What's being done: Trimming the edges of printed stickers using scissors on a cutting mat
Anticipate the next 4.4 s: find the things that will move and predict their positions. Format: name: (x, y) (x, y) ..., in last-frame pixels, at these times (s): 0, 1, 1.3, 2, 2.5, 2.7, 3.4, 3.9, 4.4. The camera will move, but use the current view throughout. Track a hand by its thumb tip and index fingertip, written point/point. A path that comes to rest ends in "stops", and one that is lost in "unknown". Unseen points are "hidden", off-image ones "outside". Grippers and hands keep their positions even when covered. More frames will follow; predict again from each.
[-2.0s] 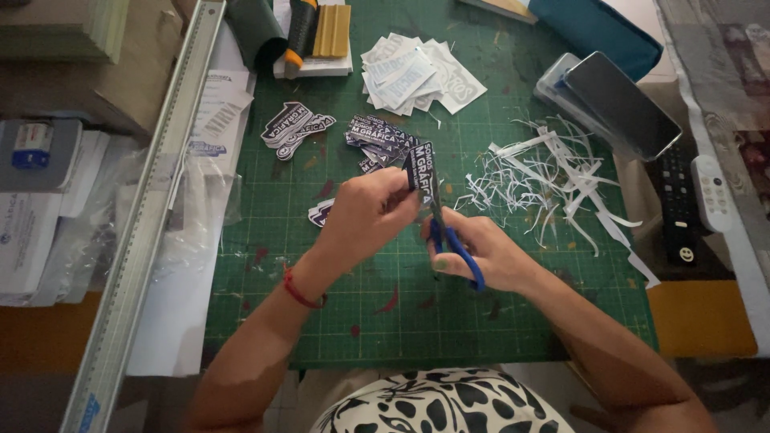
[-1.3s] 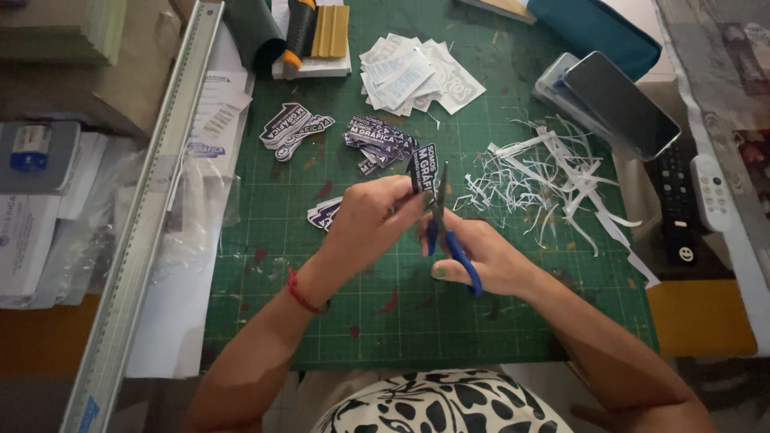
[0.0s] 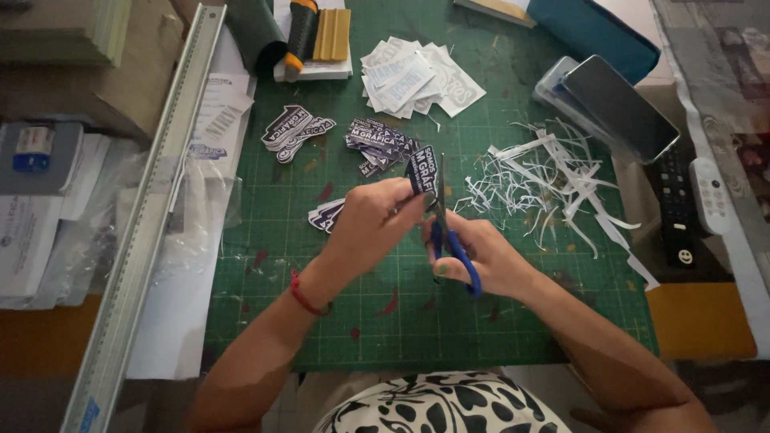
dark printed logo sticker: (423, 176) (443, 171) (447, 171) (450, 173) (449, 172) (440, 174) (435, 177) (432, 178) (430, 181)
left hand: (423, 197)/(415, 218) (420, 196)/(416, 208) (423, 196)/(420, 204) (424, 195)/(426, 206) (426, 198)/(426, 207) (431, 200)/(431, 216) (429, 203)/(433, 220) (433, 203)/(433, 227) (428, 206)/(427, 233)
right hand: (425, 270)/(426, 250) (428, 273)/(427, 252) (426, 277)/(422, 253) (425, 274)/(423, 250) (424, 277)/(421, 251) (433, 273)/(432, 250) (435, 271)/(431, 248) (435, 276)/(431, 254) (441, 279)/(431, 255)

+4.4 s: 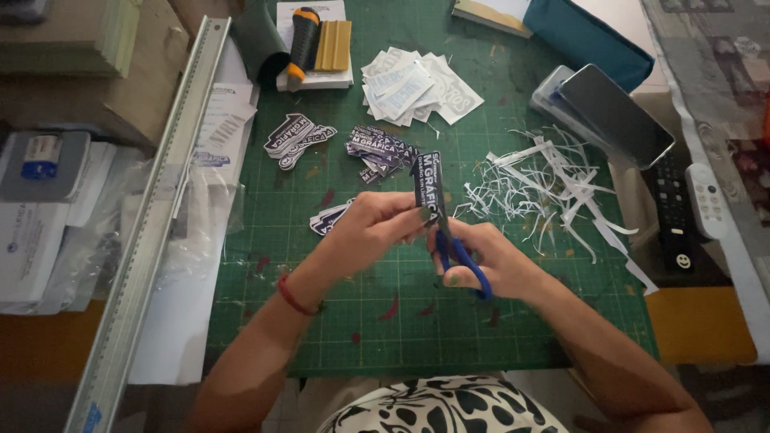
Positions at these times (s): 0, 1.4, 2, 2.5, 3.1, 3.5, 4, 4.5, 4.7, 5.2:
dark printed logo sticker: (428, 188) (431, 193) (433, 196) (432, 202) (440, 205) (432, 207) (426, 219) stops
left hand: (426, 212)/(425, 238) (428, 220)/(428, 243) (429, 223)/(435, 244) (421, 211)/(418, 226) (440, 212)/(437, 236) (425, 217)/(419, 236) (417, 226)/(414, 240) (425, 229)/(416, 243) stops

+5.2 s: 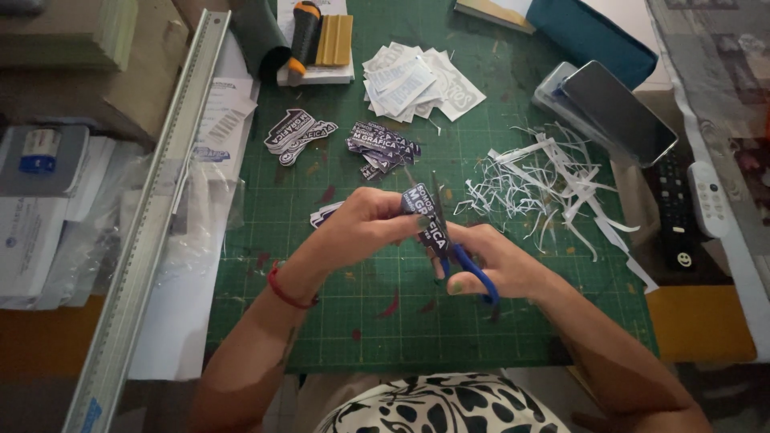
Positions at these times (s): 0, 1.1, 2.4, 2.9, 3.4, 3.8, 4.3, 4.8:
blue-handled scissors: (449, 245) (453, 236) (481, 182) (531, 156) (509, 172) (448, 227) (446, 234) (446, 233)
dark printed logo sticker: (426, 218) (447, 211) (359, 148) (365, 156) stops
dark logo sticker with white border: (331, 214) (331, 214) (331, 214) (352, 210) (373, 181) (428, 184) (451, 196) (443, 197)
left hand: (423, 223)/(419, 239) (445, 219)/(443, 241) (365, 152)/(356, 129) (362, 214)/(351, 194) (363, 188)/(364, 193) (401, 182)/(391, 202) (424, 194)/(408, 216) (421, 193)/(410, 219)
right hand: (444, 292)/(427, 266) (444, 278)/(432, 256) (512, 195)/(446, 174) (534, 161)/(512, 139) (497, 194)/(483, 153) (424, 255)/(423, 233) (421, 265)/(426, 249) (425, 263)/(427, 246)

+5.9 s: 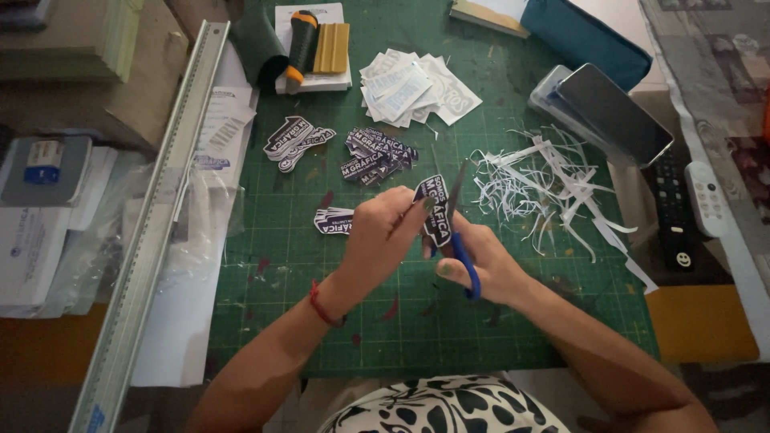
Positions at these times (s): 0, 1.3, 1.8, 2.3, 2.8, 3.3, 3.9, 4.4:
dark logo sticker with white border: (434, 210) (431, 213) (436, 216) (439, 217) (442, 218) (441, 220) stops
left hand: (426, 204)/(421, 226) (424, 201)/(411, 230) (429, 204)/(414, 231) (430, 208)/(419, 231) (431, 210)/(434, 233) (429, 210)/(433, 231) (434, 213)/(428, 237) (433, 216)/(436, 236)
right hand: (427, 268)/(425, 243) (434, 273)/(434, 259) (432, 275)/(434, 256) (437, 269)/(427, 243) (435, 267)/(428, 240) (438, 269)/(443, 250) (440, 265)/(445, 250) (439, 266)/(435, 243)

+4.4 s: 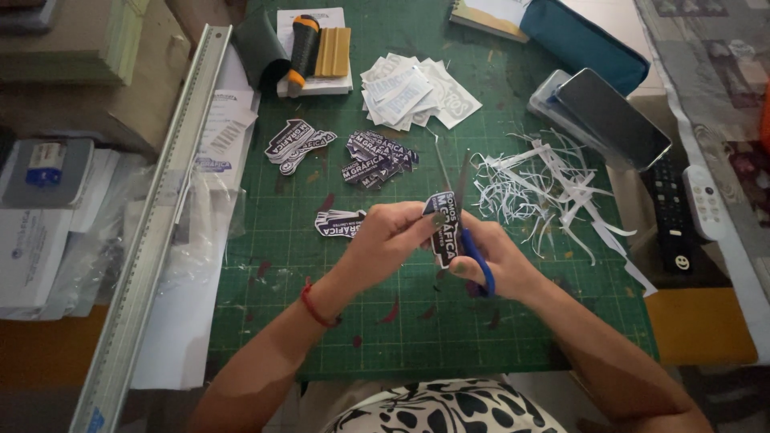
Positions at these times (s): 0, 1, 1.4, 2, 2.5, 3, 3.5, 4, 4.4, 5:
blue-handled scissors: (462, 236) (452, 230) (453, 231) (450, 230) (443, 237) (443, 236) (443, 236) (438, 254) stops
dark logo sticker with white border: (444, 227) (427, 217) (431, 219) (421, 214) (411, 216) (411, 223) (411, 223) (397, 236) stops
left hand: (432, 218)/(436, 239) (420, 211)/(437, 198) (424, 207)/(434, 210) (415, 203)/(428, 194) (412, 204)/(413, 218) (414, 212)/(409, 225) (415, 216)/(412, 225) (410, 230)/(401, 238) (406, 229)/(398, 236) (411, 229)/(404, 235)
right hand: (438, 268)/(434, 245) (428, 264)/(435, 246) (430, 262)/(437, 246) (430, 261)/(440, 248) (424, 273)/(430, 252) (427, 272)/(424, 254) (431, 274)/(423, 257) (431, 293)/(424, 269) stops

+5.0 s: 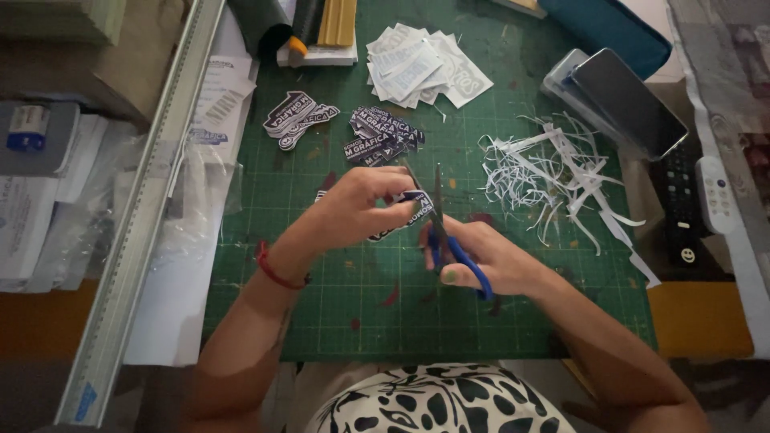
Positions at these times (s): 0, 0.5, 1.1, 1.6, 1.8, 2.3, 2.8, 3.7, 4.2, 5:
blue-handled scissors: (440, 235) (441, 235) (442, 238) (443, 238) (443, 238) (442, 237) (443, 237) (442, 237) (441, 238) (469, 210)
dark logo sticker with white border: (402, 216) (403, 217) (397, 219) (397, 219) (397, 218) (397, 217) (398, 216) (397, 223) (397, 225) (432, 173)
left hand: (417, 211)/(409, 217) (415, 211)/(413, 217) (413, 212)/(408, 221) (410, 214)/(409, 219) (408, 213)/(403, 220) (411, 211)/(402, 219) (413, 210)/(406, 216) (413, 214)/(406, 222) (417, 218)/(410, 227) (429, 237)/(443, 189)
right hand: (434, 276)/(422, 255) (438, 277)/(420, 256) (439, 280)/(428, 266) (440, 284)/(430, 265) (442, 285)/(433, 266) (440, 285)/(436, 267) (439, 282)/(437, 266) (434, 282)/(435, 266) (439, 282)/(435, 267) (455, 238)/(447, 225)

